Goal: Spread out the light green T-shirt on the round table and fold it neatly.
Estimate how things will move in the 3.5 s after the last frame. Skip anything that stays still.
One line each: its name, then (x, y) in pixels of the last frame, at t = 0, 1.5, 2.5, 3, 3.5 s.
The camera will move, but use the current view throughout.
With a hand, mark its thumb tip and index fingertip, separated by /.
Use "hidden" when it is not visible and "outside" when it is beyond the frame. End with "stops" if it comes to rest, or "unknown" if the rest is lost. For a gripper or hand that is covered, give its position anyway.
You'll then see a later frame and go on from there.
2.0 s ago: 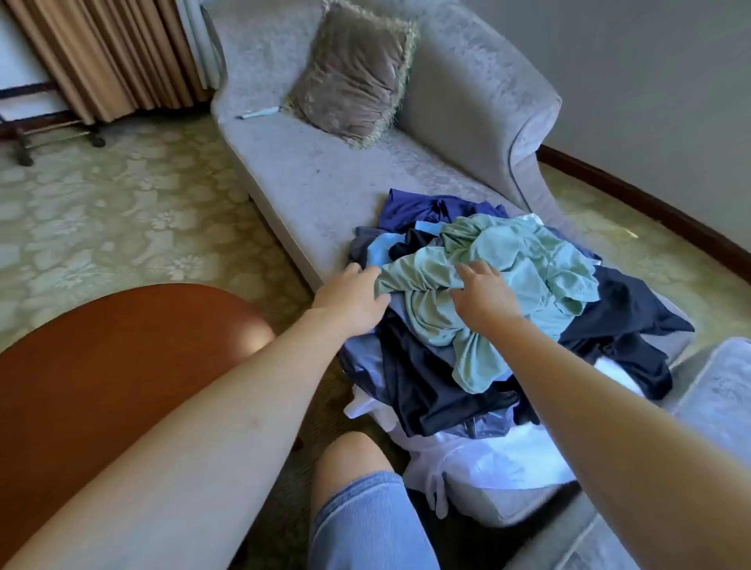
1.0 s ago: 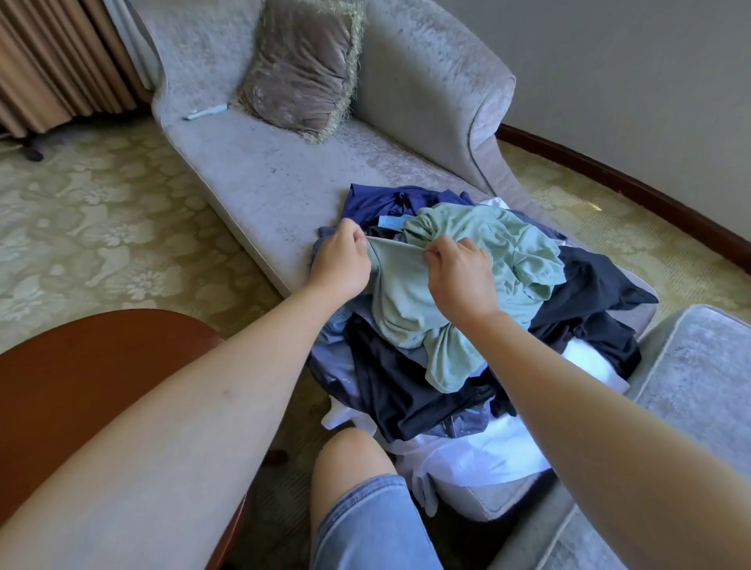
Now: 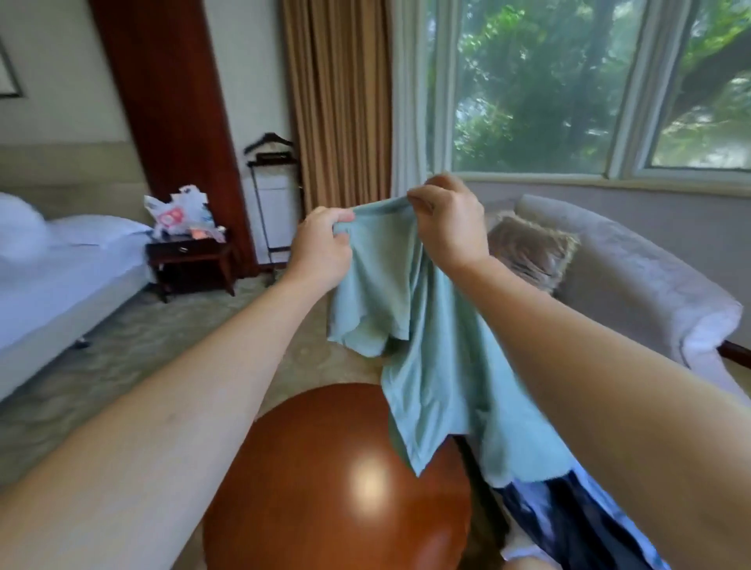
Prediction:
light green T-shirt: (446, 353) (324, 450) (280, 430) (274, 412) (297, 469)
left hand: (337, 235)/(351, 220) (359, 392)/(354, 391) (287, 288)/(293, 283) (241, 270)/(246, 264) (327, 396)/(343, 372)
right hand: (416, 201)/(408, 197) (371, 357)/(369, 365) (308, 440)/(323, 431) (292, 463)/(306, 475) (355, 388)/(357, 398)

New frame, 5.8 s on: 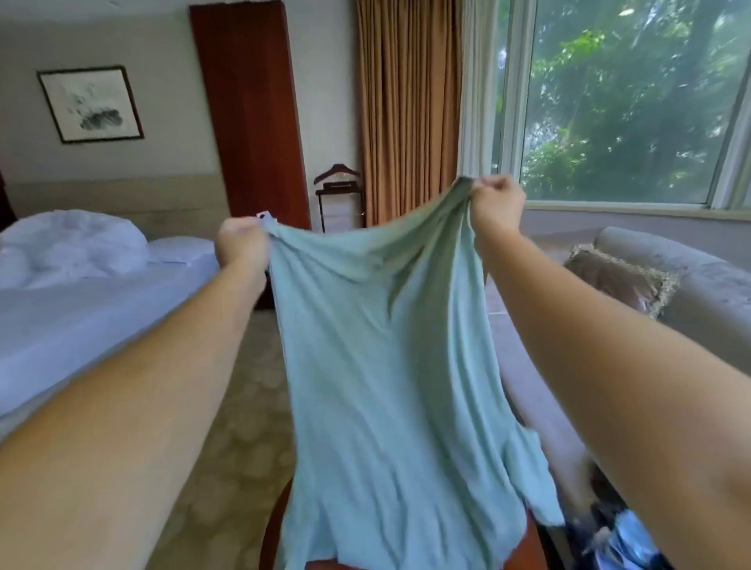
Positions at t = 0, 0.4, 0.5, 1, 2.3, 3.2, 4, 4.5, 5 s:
light green T-shirt: (393, 388) (366, 372) (388, 443) outside (412, 569) outside outside outside outside
left hand: (263, 230)/(272, 225) (206, 298)/(213, 288) (224, 364)/(232, 361) outside outside (334, 534)/(318, 525) (288, 521)/(260, 492) (265, 505)/(253, 455) (352, 543)/(334, 507)
right hand: (476, 191)/(475, 188) (569, 272)/(566, 270) (570, 353)/(562, 354) outside outside (419, 567)/(437, 530) (361, 545)/(379, 508) (342, 553)/(363, 504) (384, 562)/(405, 521)

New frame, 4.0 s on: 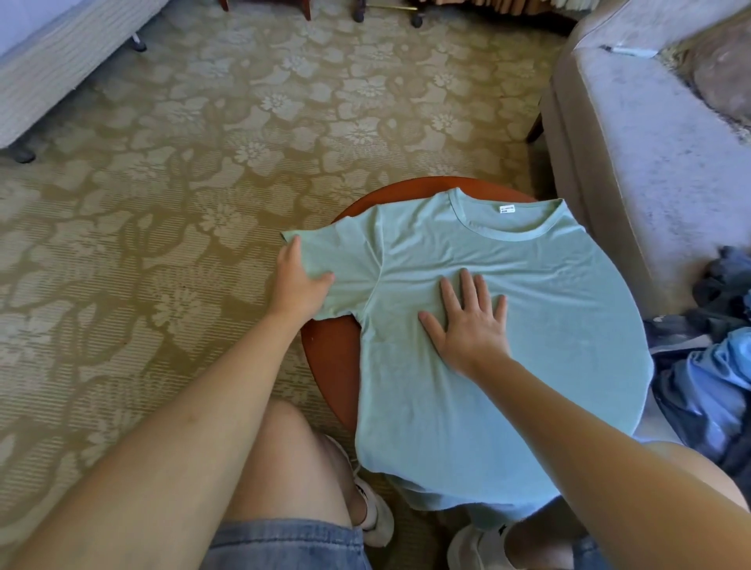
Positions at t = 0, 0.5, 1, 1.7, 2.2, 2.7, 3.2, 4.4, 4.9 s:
light green T-shirt: (487, 347) (477, 343) (476, 348) (462, 343) (465, 340) (461, 343) (455, 336) (467, 350) (485, 361)
left hand: (331, 270)/(291, 232) (303, 250)/(279, 183) (412, 305)/(388, 264) (519, 305)/(495, 249) (540, 318)/(506, 261) (507, 291)/(481, 236) (451, 282)/(422, 235) (348, 352)/(297, 316) (361, 223)/(377, 219)
right hand: (424, 310)/(446, 274) (401, 315)/(429, 267) (451, 330)/(478, 293) (614, 301)/(639, 294) (647, 317)/(661, 295) (644, 303)/(638, 287) (542, 316)/(521, 292) (637, 404)/(653, 381) (692, 275)/(664, 249)

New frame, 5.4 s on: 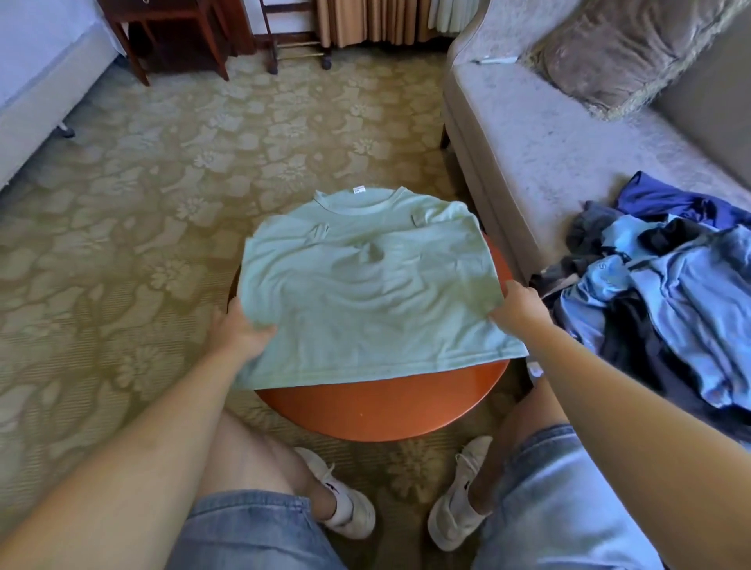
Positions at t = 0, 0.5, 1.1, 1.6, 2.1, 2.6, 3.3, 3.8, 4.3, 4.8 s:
light green T-shirt: (373, 294) (373, 299) (378, 306) (382, 291) (377, 340) (381, 325) (371, 263) (371, 280) (381, 304) (376, 305)
left hand: (278, 325)/(244, 306) (248, 353)/(242, 336) (267, 336)/(270, 306) (273, 310)/(282, 301) (215, 329)/(232, 318) (175, 291)/(188, 282) (266, 184)/(231, 172) (313, 292)/(285, 274) (293, 315)/(257, 292) (272, 310)/(272, 292)
right hand: (493, 315)/(505, 295) (514, 308)/(514, 302) (508, 313)/(499, 295) (513, 330)/(505, 328) (557, 289)/(548, 302) (582, 241)/(580, 258) (457, 177)/(480, 157) (424, 287)/(443, 263) (418, 315)/(435, 285) (406, 315)/(417, 284)

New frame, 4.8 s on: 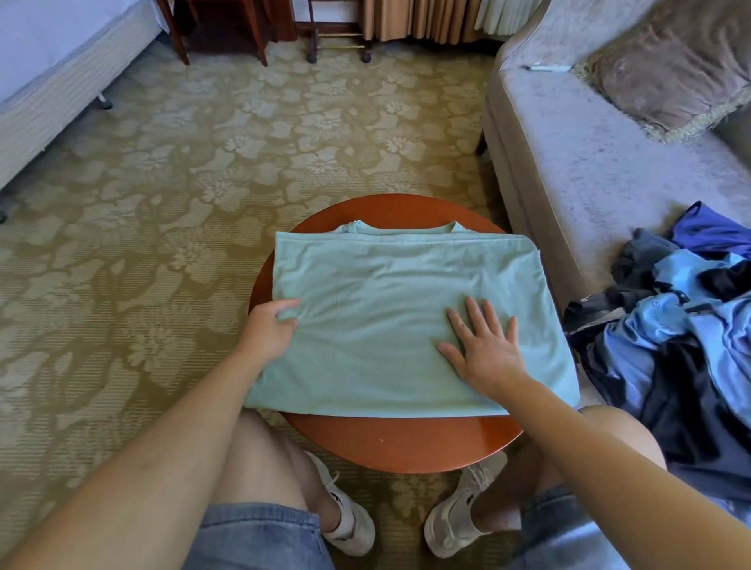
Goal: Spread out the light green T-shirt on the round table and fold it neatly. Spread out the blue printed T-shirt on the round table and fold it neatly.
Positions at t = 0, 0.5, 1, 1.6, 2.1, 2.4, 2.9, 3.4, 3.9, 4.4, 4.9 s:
light green T-shirt: (405, 321) (419, 316) (511, 324) (468, 313) (430, 298) (433, 307) (433, 315) (434, 327) (638, 400) hidden outside
left hand: (297, 316)/(297, 295) (347, 289)/(346, 237) (502, 329)/(494, 278) (442, 355)/(408, 301) (350, 291)/(319, 242) (372, 307)/(320, 268) (345, 311)/(338, 268) (343, 314)/(338, 287) (474, 306)/(472, 247) outside outside
right hand: (440, 339)/(451, 304) (497, 318)/(507, 298) (542, 328)/(549, 313) (445, 325)/(437, 294) (465, 302)/(479, 304) (501, 299)/(537, 271) (498, 306)/(530, 262) (510, 323)/(520, 288) (696, 381)/(716, 341) outside outside

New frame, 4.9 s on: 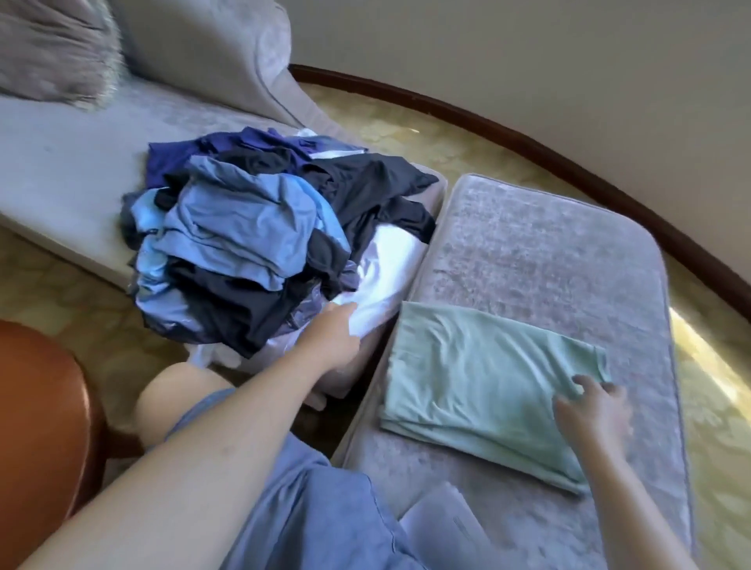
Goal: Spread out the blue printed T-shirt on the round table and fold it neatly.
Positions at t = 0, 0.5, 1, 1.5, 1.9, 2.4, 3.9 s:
light green T-shirt: (493, 390) (339, 387) (339, 387) (339, 387) hidden hidden hidden
blue printed T-shirt: (241, 221) (241, 221) (214, 224) outside outside outside outside
left hand: (356, 335)/(352, 299) (149, 295)/(135, 275) (126, 279)/(98, 251) outside unknown
right hand: (562, 399)/(572, 382) (259, 263)/(274, 247) (214, 179)/(224, 190) outside unknown

